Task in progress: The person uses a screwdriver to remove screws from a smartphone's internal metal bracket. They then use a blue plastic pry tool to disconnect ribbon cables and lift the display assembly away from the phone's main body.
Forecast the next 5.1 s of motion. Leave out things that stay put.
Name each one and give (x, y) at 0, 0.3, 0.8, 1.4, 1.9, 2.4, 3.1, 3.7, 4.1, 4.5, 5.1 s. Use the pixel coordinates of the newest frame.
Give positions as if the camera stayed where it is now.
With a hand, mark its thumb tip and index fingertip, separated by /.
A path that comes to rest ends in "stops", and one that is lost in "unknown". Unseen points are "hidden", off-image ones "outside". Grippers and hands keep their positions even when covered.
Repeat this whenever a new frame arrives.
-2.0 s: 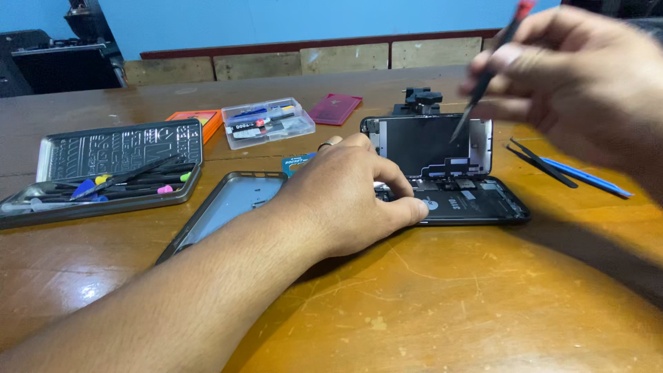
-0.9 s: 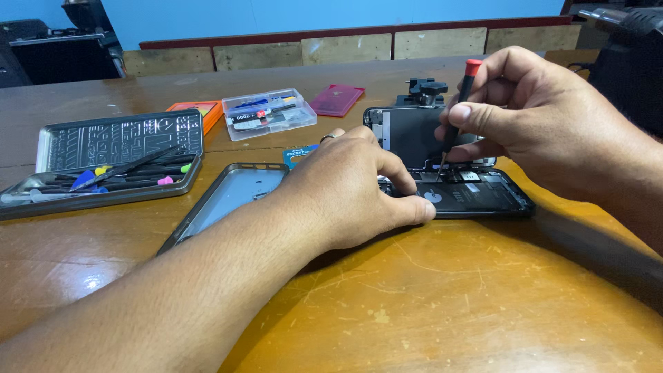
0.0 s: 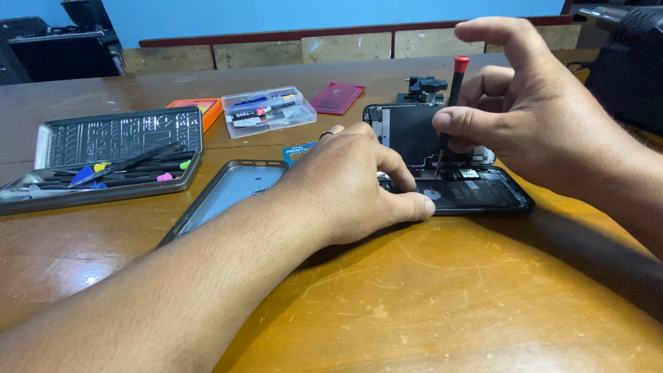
black precision screwdriver with red cap: (449, 116) (449, 117) (448, 118) (455, 115) (455, 118) (452, 118) (459, 97) (433, 77) (351, 95) (376, 93) (425, 84)
left hand: (430, 218)/(406, 204) (437, 217)/(409, 199) (436, 218)/(408, 198) (436, 218)/(409, 199) (437, 220)/(411, 201) (433, 219)/(407, 207) (429, 182)/(401, 181) (353, 140)/(345, 146) (239, 182)/(235, 179) (232, 166)/(229, 166) (253, 129)/(248, 126)
right hand: (441, 118)/(454, 42) (447, 101)/(443, 62) (450, 103)/(442, 67) (456, 97)/(451, 54) (452, 105)/(449, 57) (458, 106)/(462, 45) (481, 72)/(486, 34) (456, 49)/(471, 13) (362, 67)/(372, 34) (391, 61)/(398, 29) (437, 59)/(446, 20)

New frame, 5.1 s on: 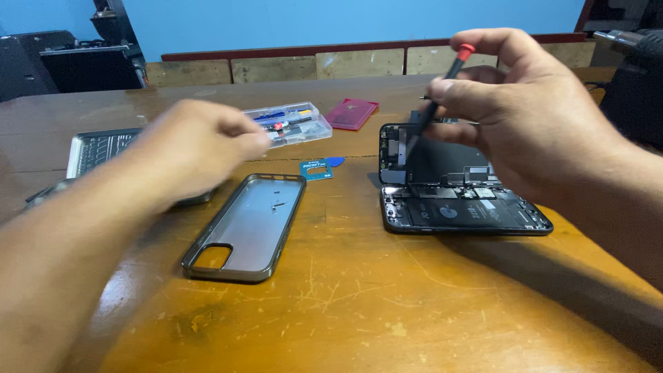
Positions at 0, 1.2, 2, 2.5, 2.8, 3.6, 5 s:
black precision screwdriver with red cap: (435, 104) (457, 136) (456, 137) (453, 138) (453, 139) (454, 136) (459, 123)
left hand: (268, 145)/(262, 141) (439, 215)/(422, 213) (439, 217)/(421, 217) (436, 217)/(420, 218) (439, 219)/(422, 215) (442, 218)/(422, 215) (423, 201)/(408, 199)
right hand: (446, 81)/(455, 43) (459, 119)/(459, 80) (456, 122)/(459, 82) (448, 128)/(449, 88) (451, 130)/(446, 91) (457, 119)/(453, 70) (467, 107)/(470, 66)

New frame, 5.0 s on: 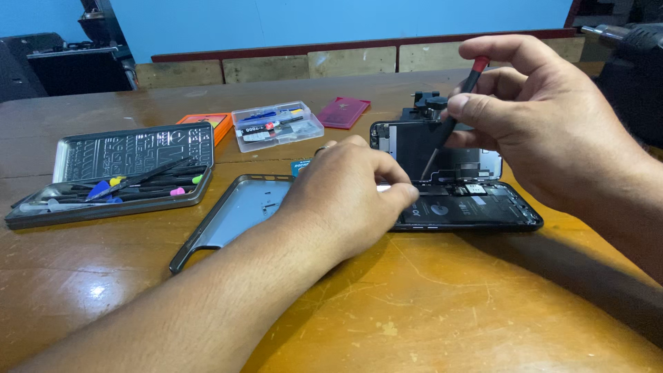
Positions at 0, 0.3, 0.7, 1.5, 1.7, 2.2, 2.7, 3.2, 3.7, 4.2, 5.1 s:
black precision screwdriver with red cap: (452, 118) (443, 114) (437, 114) (447, 101) (472, 92) (472, 121) (466, 128) (463, 130) (462, 132) stops
left hand: (417, 198)/(401, 196) (416, 180)/(401, 183) (320, 167)/(313, 169) (247, 143)/(243, 141) (314, 141)/(313, 138) (432, 208)/(421, 207) (424, 210)/(417, 216) (428, 211)/(418, 213) stops
right hand: (460, 103)/(463, 60) (457, 90)/(463, 47) (454, 90)/(463, 52) (462, 73)/(472, 28) (477, 69)/(486, 20) (473, 108)/(476, 65) (467, 118)/(468, 76) (464, 120)/(464, 76) (466, 120)/(465, 78) (459, 118)/(461, 78) (448, 123)/(447, 78)

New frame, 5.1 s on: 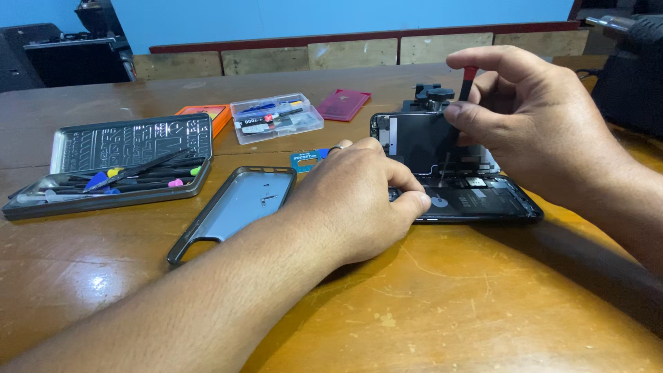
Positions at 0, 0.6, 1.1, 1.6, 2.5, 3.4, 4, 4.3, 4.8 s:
black precision screwdriver with red cap: (458, 124) (455, 123) (455, 124) (456, 123) (457, 122) (465, 109) (445, 98) (420, 91) (417, 91)
left hand: (430, 205)/(416, 207) (429, 206)/(416, 206) (424, 206)/(414, 211) (430, 206)/(416, 206) (426, 206)/(415, 208) (431, 203)/(413, 208) (417, 157)/(402, 166) (319, 145)/(308, 160) (241, 168)/(242, 170)
right hand: (449, 114)/(449, 69) (451, 115)/(448, 70) (452, 118)/(452, 65) (459, 106)/(446, 65) (464, 101)/(457, 55) (467, 98)/(468, 49) (464, 75)/(472, 34) (440, 60)/(449, 20) (433, 61)/(444, 19)

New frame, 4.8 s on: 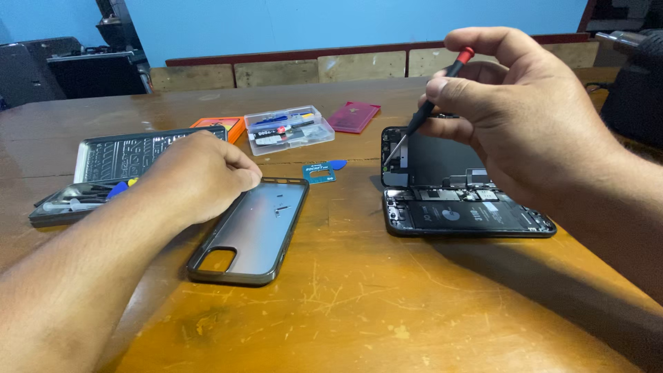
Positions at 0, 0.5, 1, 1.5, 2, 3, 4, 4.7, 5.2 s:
black precision screwdriver with red cap: (426, 108) (463, 96) (448, 131) (443, 141) (441, 142) (439, 142) (435, 143) stops
left hand: (254, 180)/(255, 181) (315, 154)/(312, 151) (426, 216)/(420, 210) (428, 224)/(421, 217) (429, 223)/(419, 222) (429, 227)/(419, 226) stops
right hand: (442, 80)/(451, 40) (476, 73)/(482, 34) (451, 116)/(450, 77) (442, 125)/(438, 86) (440, 127)/(434, 88) (432, 133)/(428, 92) (431, 136)/(425, 87) (431, 130)/(423, 90) (430, 131)/(426, 91)

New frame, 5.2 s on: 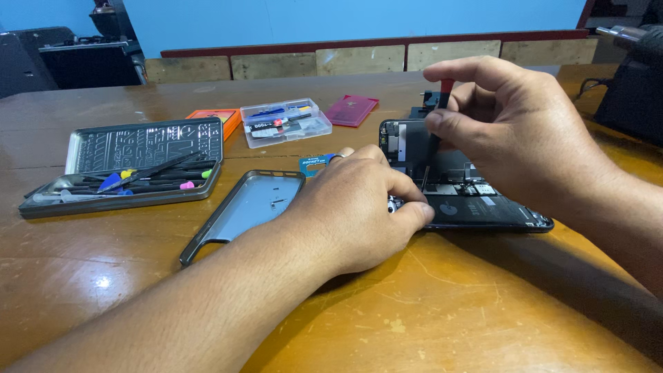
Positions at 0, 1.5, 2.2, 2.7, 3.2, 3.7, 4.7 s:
black precision screwdriver with red cap: (435, 135) (437, 134) (439, 132) (438, 132) (443, 122) (435, 107) (434, 101)
right hand: (432, 122)/(428, 80) (431, 118)/(429, 81) (444, 109)/(437, 71) (440, 113)/(433, 73) (450, 101)/(447, 63) (454, 76)/(459, 45) (450, 70)/(457, 35)

